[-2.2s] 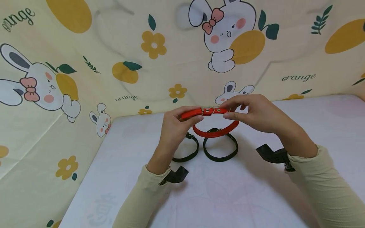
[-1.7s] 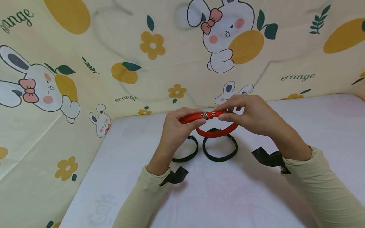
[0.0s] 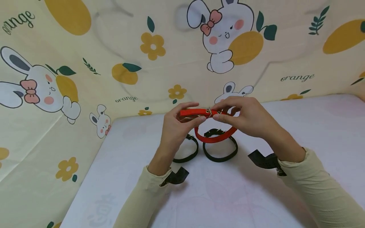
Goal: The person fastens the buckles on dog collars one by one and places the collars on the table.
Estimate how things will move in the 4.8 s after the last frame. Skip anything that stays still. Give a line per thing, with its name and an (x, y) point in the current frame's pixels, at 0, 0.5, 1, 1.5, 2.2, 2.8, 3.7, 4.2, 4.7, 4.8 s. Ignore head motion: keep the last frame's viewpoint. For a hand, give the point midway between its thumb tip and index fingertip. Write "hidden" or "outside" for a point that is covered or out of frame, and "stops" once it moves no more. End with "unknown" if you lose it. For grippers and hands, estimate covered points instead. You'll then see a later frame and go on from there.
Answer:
red dog collar: (214, 125) (211, 122) (208, 120) (208, 120) (209, 119) (210, 119) (211, 115) (208, 119) (211, 124) (212, 125)
left hand: (206, 112) (203, 110) (196, 106) (199, 107) (199, 106) (199, 106) (196, 106) (203, 111) (209, 114) (210, 114)
right hand: (216, 115) (219, 109) (221, 111) (220, 109) (219, 107) (221, 105) (226, 103) (223, 105) (214, 108) (216, 106)

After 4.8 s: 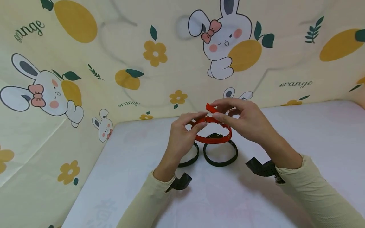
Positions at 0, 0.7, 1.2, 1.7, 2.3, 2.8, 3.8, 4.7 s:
red dog collar: (212, 129) (208, 126) (205, 129) (203, 129) (204, 128) (205, 125) (214, 122) (213, 120)
left hand: (210, 118) (209, 118) (207, 119) (208, 119) (208, 119) (199, 111) (201, 112) (197, 112)
right hand: (216, 110) (217, 111) (216, 118) (215, 122) (214, 121) (218, 119) (227, 105) (229, 115)

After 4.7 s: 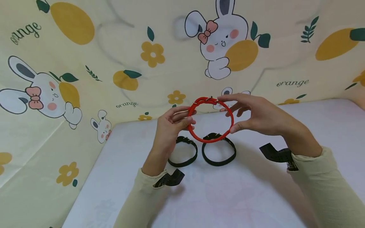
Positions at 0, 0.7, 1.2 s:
left hand: (195, 112) (202, 117) unknown

